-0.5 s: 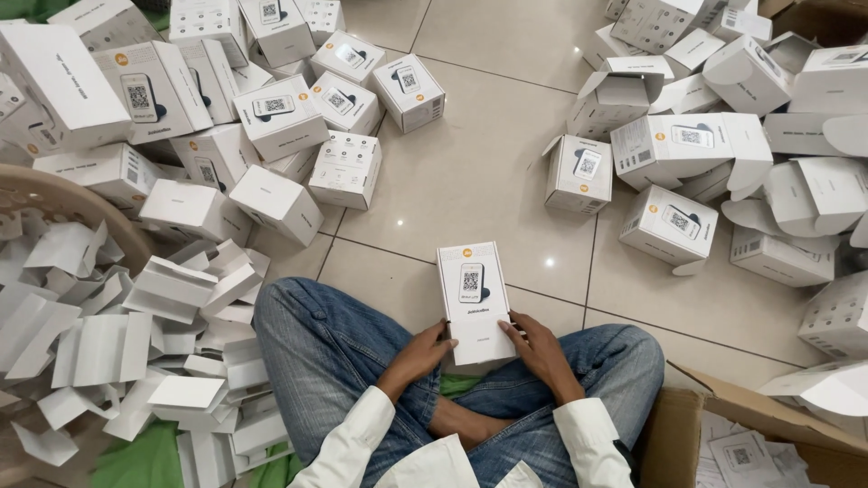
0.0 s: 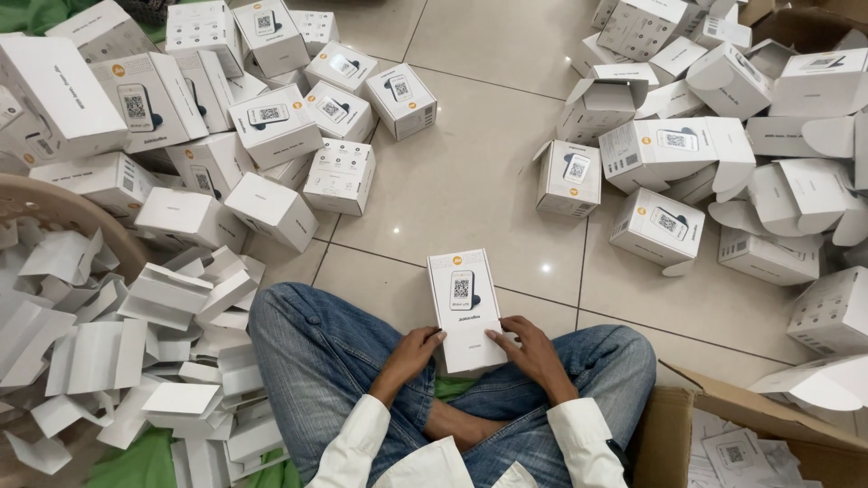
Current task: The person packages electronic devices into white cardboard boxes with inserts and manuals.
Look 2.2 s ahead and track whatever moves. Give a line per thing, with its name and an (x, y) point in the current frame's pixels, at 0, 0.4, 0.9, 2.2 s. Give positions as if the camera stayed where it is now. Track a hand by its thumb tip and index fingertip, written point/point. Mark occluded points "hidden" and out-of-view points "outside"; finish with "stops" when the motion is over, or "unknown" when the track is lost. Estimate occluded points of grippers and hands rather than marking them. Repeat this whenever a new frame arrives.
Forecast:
white cardboard device box: (467, 312) (469, 304) (471, 302) (482, 270)
left hand: (444, 333)/(442, 333) (449, 332)/(443, 325) (452, 325)/(441, 322) (467, 272)/(450, 249)
right hand: (492, 331)/(501, 324) (489, 331)/(501, 319) (488, 329)/(501, 316) (504, 269)/(514, 254)

